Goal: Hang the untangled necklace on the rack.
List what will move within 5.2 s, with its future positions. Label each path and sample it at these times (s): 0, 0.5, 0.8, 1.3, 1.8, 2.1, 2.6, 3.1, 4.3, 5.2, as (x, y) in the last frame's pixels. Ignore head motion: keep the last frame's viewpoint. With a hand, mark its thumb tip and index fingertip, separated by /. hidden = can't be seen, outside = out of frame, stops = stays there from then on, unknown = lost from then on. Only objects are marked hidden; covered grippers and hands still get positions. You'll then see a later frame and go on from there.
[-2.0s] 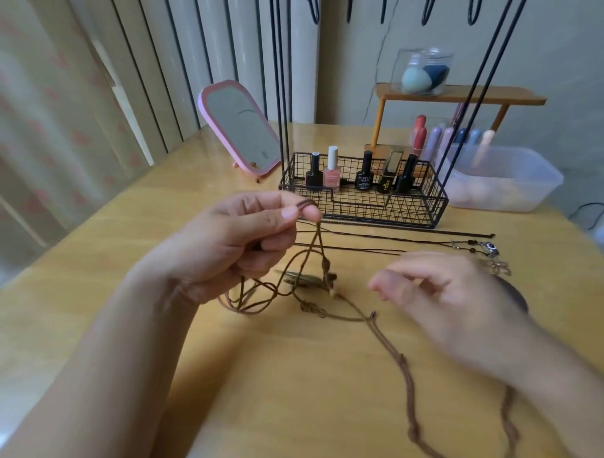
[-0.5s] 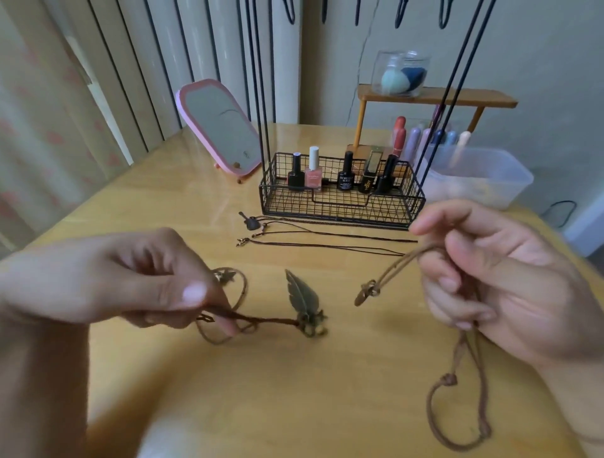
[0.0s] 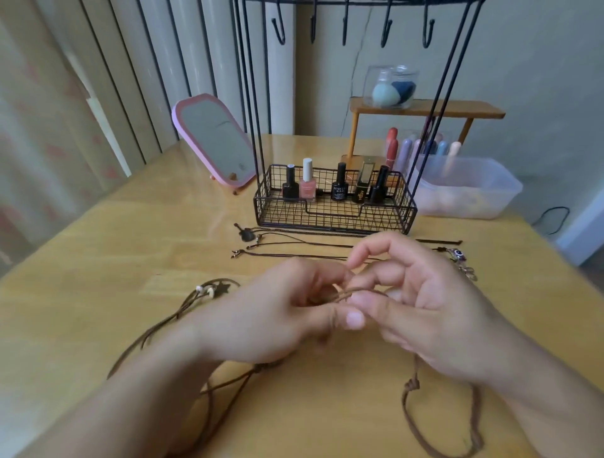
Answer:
brown cord necklace with leaf pendant: (215, 385) (215, 385) (215, 385) (215, 385) (199, 396) (165, 389) (367, 331) (352, 412) (238, 362) (242, 349)
brown cord necklace with round disc pendant: (411, 340) (396, 238) (383, 264) (370, 285) stops
left hand: (365, 309)/(361, 321) (233, 226)/(227, 244) (225, 251)/(222, 256) (255, 261)/(265, 254) (264, 265)/(278, 262) (323, 342)/(313, 321) (241, 321)/(258, 324) (189, 322)/(200, 331) (270, 300)/(277, 300) (248, 271)/(251, 261)

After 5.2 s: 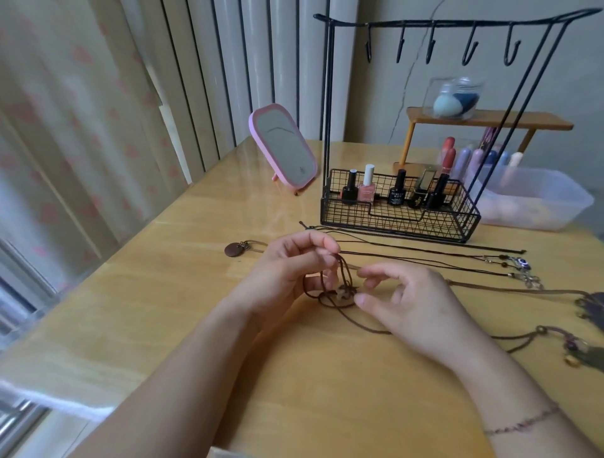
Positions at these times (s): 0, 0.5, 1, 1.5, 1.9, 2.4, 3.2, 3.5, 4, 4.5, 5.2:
brown cord necklace with leaf pendant: (363, 316) (362, 313) (362, 314) (361, 313) (361, 311) (363, 311) (379, 316) (388, 323) (372, 323) (400, 320) (439, 282)
left hand: (335, 261)/(337, 252) (343, 273)/(345, 260) (354, 268)/(357, 274) (353, 281)/(354, 266) (352, 289)/(353, 265) (353, 281)/(354, 263) (341, 257)/(340, 249) (362, 294)/(364, 293) (261, 204)/(266, 206) (340, 249)/(333, 260) (268, 190)/(337, 231)
right hand: (352, 299)/(353, 275) (367, 272)/(364, 280) (370, 266)/(371, 262) (361, 274)/(368, 263) (357, 282)/(359, 269) (366, 278)/(361, 261) (390, 244)/(383, 242) (428, 242)/(407, 214) (369, 265)/(382, 285) (449, 209)/(429, 258) (590, 329)/(580, 364)

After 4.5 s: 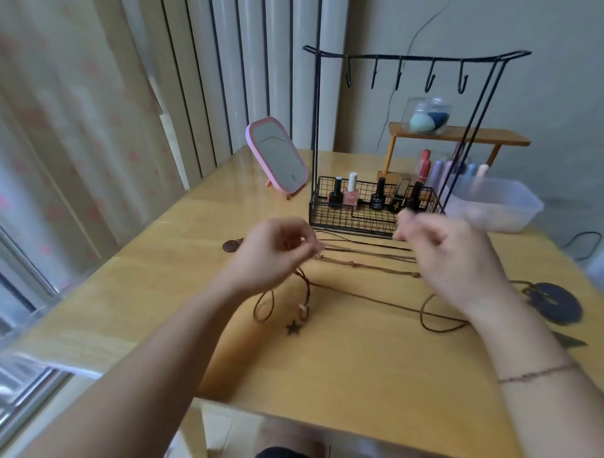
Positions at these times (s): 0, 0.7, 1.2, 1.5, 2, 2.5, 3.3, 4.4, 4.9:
brown cord necklace with leaf pendant: (368, 297) (397, 265) (367, 309) (375, 325) (350, 310) (360, 332) (343, 321) (337, 319) (337, 320)
left hand: (322, 241)/(316, 251) (263, 191)/(321, 227) (259, 251)/(268, 250) (321, 293)/(320, 281) (307, 279)/(310, 284) (293, 267)/(291, 276) (290, 256)/(292, 266) (286, 250)/(287, 254) (290, 254)/(293, 258)
right hand: (402, 207)/(393, 248) (501, 295)/(504, 328) (459, 375)/(462, 374) (388, 301)/(378, 302) (342, 306)/(350, 316) (322, 288)/(321, 273) (335, 267)/(327, 255) (332, 270)/(325, 295) (345, 254)/(336, 276)

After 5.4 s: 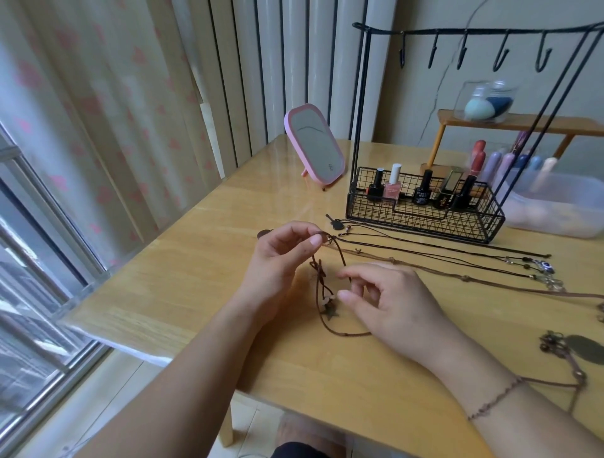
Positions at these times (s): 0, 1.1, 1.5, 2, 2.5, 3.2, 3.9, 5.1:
brown cord necklace with leaf pendant: (359, 330) (390, 329) (401, 300) (385, 314) (377, 274) (403, 316) (411, 321) (394, 255)
left hand: (323, 241)/(325, 236) (348, 284)/(343, 272) (341, 289)/(349, 273) (333, 157)/(341, 179) (194, 179)/(181, 174) (319, 267)/(313, 228) (402, 329)/(408, 309) (221, 234)/(199, 242)
right hand: (338, 292)/(332, 278) (392, 251)/(403, 284) (532, 206)/(525, 238) (352, 210)/(353, 199) (419, 297)/(439, 320) (450, 320)/(452, 296) (404, 331)/(411, 305) (594, 275)/outside

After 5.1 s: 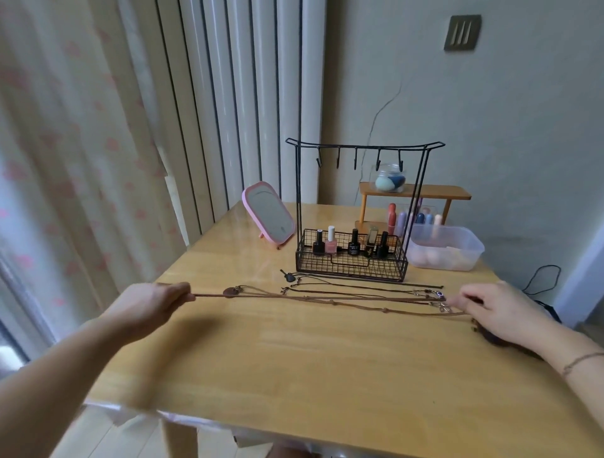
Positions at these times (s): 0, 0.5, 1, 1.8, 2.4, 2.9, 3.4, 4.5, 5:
brown cord necklace with leaf pendant: (326, 297) (328, 304) (310, 297) (310, 190) (318, 187) (325, 197) (326, 198) (325, 200) (321, 203)
left hand: (193, 295)/(174, 303) (282, 294)/(283, 304) (316, 269)/(327, 278) (311, 223)/(315, 236) (318, 207)/(325, 216) (329, 233)/(331, 233) (325, 236)/(324, 234) (318, 183)/(322, 189) (324, 196)/(332, 200)
right hand: (445, 297)/(458, 314) (365, 269)/(356, 283) (319, 249)/(315, 248) (312, 104)/(316, 116) (307, 98)/(313, 113) (311, 130)/(318, 142) (311, 134)/(320, 144) (329, 200)/(327, 203) (312, 219)/(308, 221)

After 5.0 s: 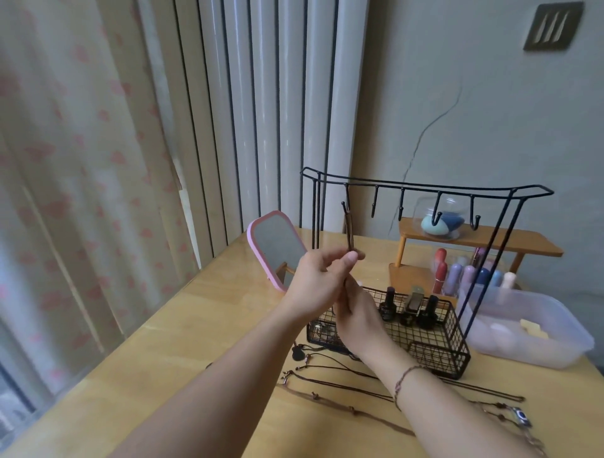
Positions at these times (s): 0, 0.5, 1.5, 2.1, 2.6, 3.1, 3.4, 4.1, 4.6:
brown cord necklace with leaf pendant: (344, 269) (322, 266) (337, 272) stops
brown cord necklace with round disc pendant: (373, 417) (373, 417) (428, 439) (448, 445) (473, 400) (386, 299) (363, 292) (395, 304) (382, 274)
left hand: (351, 252)/(362, 257) (322, 248)/(328, 261) (380, 398)/(372, 417) (401, 346)/(418, 371) (479, 294)/(510, 289) (374, 272)/(404, 312) (352, 260)/(367, 283) (403, 330)/(406, 350) (380, 270)/(392, 272)
right hand: (332, 280)/(326, 280) (318, 293)/(322, 303) (405, 408)/(407, 443) (463, 310)/(500, 357) (408, 172)/(465, 226) (396, 182)/(400, 199) (371, 174)/(372, 180) (385, 264)/(376, 290) (382, 232)/(376, 249)

